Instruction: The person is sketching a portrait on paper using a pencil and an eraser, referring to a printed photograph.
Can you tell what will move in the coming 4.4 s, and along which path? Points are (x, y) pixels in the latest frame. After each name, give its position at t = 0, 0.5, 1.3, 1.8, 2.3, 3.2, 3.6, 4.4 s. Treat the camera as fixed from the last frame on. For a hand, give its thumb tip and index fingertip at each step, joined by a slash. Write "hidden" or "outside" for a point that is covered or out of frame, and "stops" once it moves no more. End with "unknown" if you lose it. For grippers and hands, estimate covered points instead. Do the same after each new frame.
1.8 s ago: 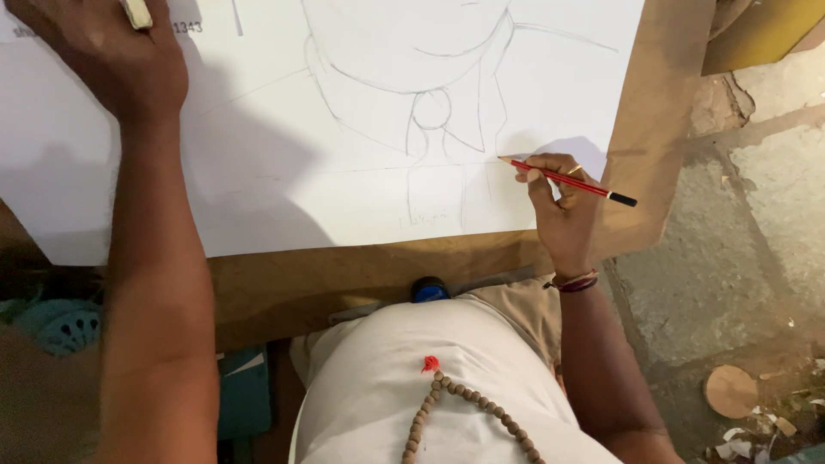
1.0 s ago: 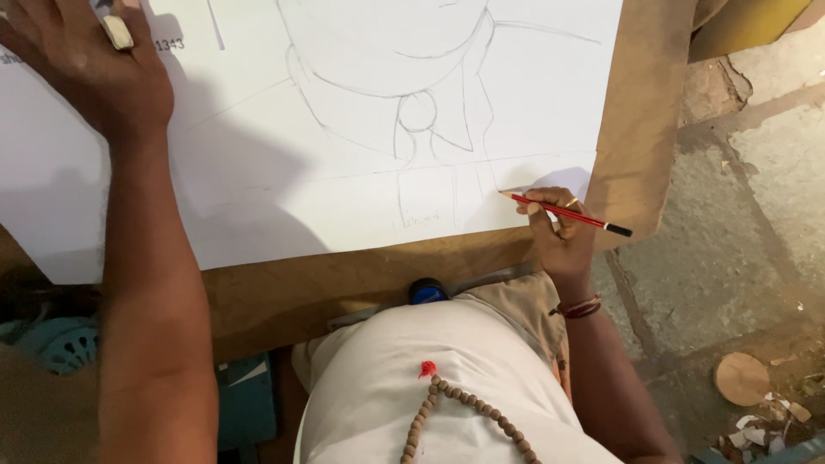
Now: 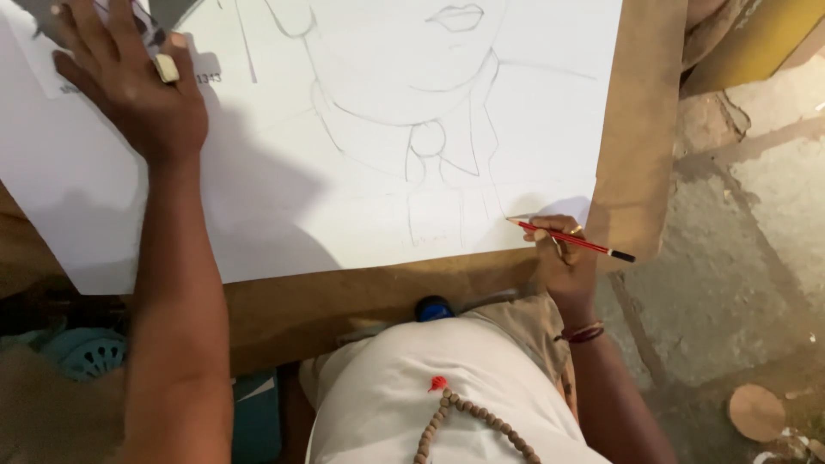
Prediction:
red pencil with black end: (571, 240) (552, 253) (567, 121) (576, 103) (581, 84) (598, 235) (641, 223) (675, 139)
large white sheet with portrait sketch: (322, 110) (322, 110) (322, 110) (322, 110) (322, 110) (322, 110) (329, 116) (342, 88)
printed black-and-white portrait photograph: (129, 32) (129, 32) (129, 32) (129, 32) (129, 32) (129, 32) (144, 39) (145, 31)
left hand: (174, 42)/outside (176, 36)/outside (180, 41)/outside (183, 39)/outside (176, 37)/outside (154, 13)/outside (196, 54)/(132, 4) (200, 74)/(142, 18)
right hand: (540, 231)/(536, 225) (531, 234)/(524, 221) (530, 112)/(528, 108) (540, 93)/(537, 89) (548, 72)/(547, 69) (575, 226)/(594, 214) (622, 212)/(644, 199) (663, 128)/(678, 111)

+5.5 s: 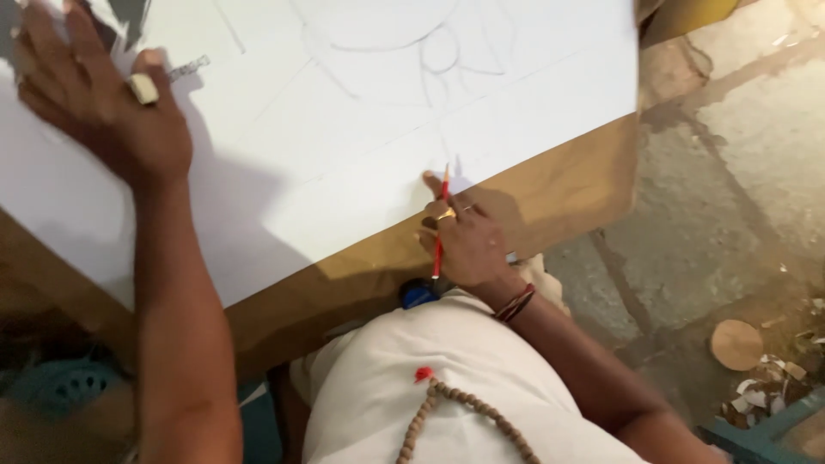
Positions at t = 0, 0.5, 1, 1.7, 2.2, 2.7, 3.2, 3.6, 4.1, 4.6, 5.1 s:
red pencil with black end: (442, 222) outside (551, 9) (620, 151) (601, 183) (592, 206) (600, 208) (599, 207) (600, 205) (601, 202) (605, 195)
large white sheet with portrait sketch: (303, 77) outside (246, 37) (245, 19) (259, 36) (264, 41) (267, 66) (274, 72) stops
printed black-and-white portrait photograph: (97, 26) outside outside outside outside outside outside outside stops
left hand: (148, 62)/(72, 7) (169, 60)/(84, 12) (161, 80)/(79, 37) (159, 68)/(84, 31) (157, 73)/(92, 33) (163, 78)/(97, 37) (172, 101)/(108, 62) stops
right hand: (422, 237)/(433, 216) outside outside (602, 138)/(621, 130) (583, 172)/(602, 166) (574, 191)/(594, 186) (574, 198)/(595, 196) (572, 200)/(595, 197) (572, 197)/(594, 194) (574, 193)/(595, 192) (580, 186)/(601, 181)

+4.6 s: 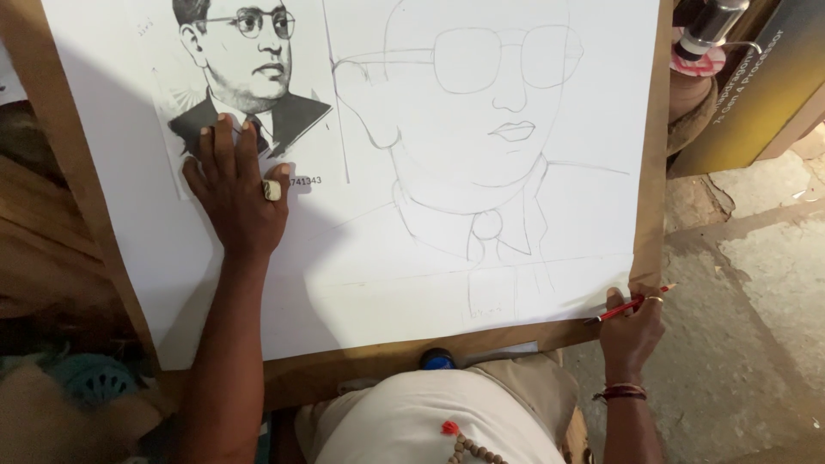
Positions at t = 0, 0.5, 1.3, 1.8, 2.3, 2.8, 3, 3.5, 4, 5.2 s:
red pencil with black end: (637, 303) (641, 297) (628, 261) (547, 171) (546, 170) (545, 167) (543, 168) (547, 167) (550, 165) (553, 164)
right hand: (610, 290)/(631, 292) (617, 284)/(638, 283) (609, 229)/(618, 206) (530, 155)/(531, 154) (529, 155)/(529, 154) (526, 154)/(527, 152) (524, 154)/(525, 152) (527, 153)/(528, 150) (532, 151)/(533, 149) (538, 148)/(538, 146)

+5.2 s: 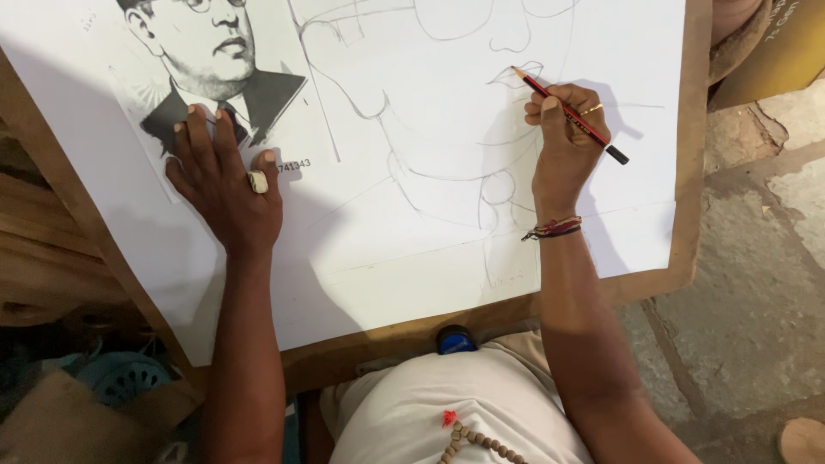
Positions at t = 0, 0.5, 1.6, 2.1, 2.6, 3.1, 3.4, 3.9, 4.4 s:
red pencil with black end: (570, 115) (572, 114) (629, 215) (667, 269) (673, 263) stops
right hand: (552, 97)/(553, 94) (555, 95)/(555, 94) (616, 205)/(612, 196) (649, 250)/(665, 233) (649, 250)/(675, 233) stops

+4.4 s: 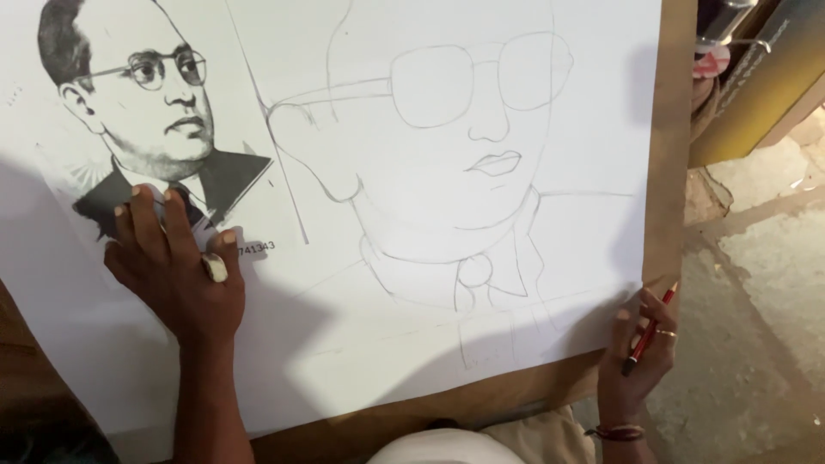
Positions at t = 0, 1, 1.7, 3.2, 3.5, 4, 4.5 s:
red pencil with black end: (650, 329) (644, 333) (655, 337) (678, 272) (674, 272) (681, 273) (589, 132)
left hand: (228, 231)/(174, 199) (231, 216)/(175, 182) (227, 224)/(173, 191) (269, 247)/(210, 214) (269, 250)/(211, 217) (263, 250)/(206, 216) (262, 255)/(205, 223)
right hand: (625, 311)/(646, 296) (613, 319)/(641, 303) (627, 322)/(641, 309) (657, 264)/(674, 261) (649, 262)/(672, 261) (653, 258)/(675, 249) (575, 114)/(573, 109)

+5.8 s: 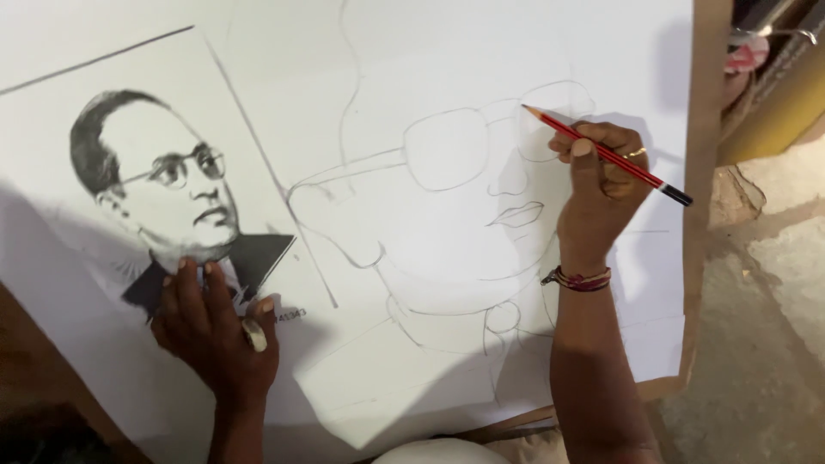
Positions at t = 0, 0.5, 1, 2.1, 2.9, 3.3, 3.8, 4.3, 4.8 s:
red pencil with black end: (606, 155) (581, 115) (560, 80) (621, 164) (624, 162) (627, 159) (632, 158) (638, 157) (647, 158)
left hand: (268, 295)/(211, 263) (263, 304)/(193, 277) (262, 303)/(195, 274) (278, 305)/(224, 272) stops

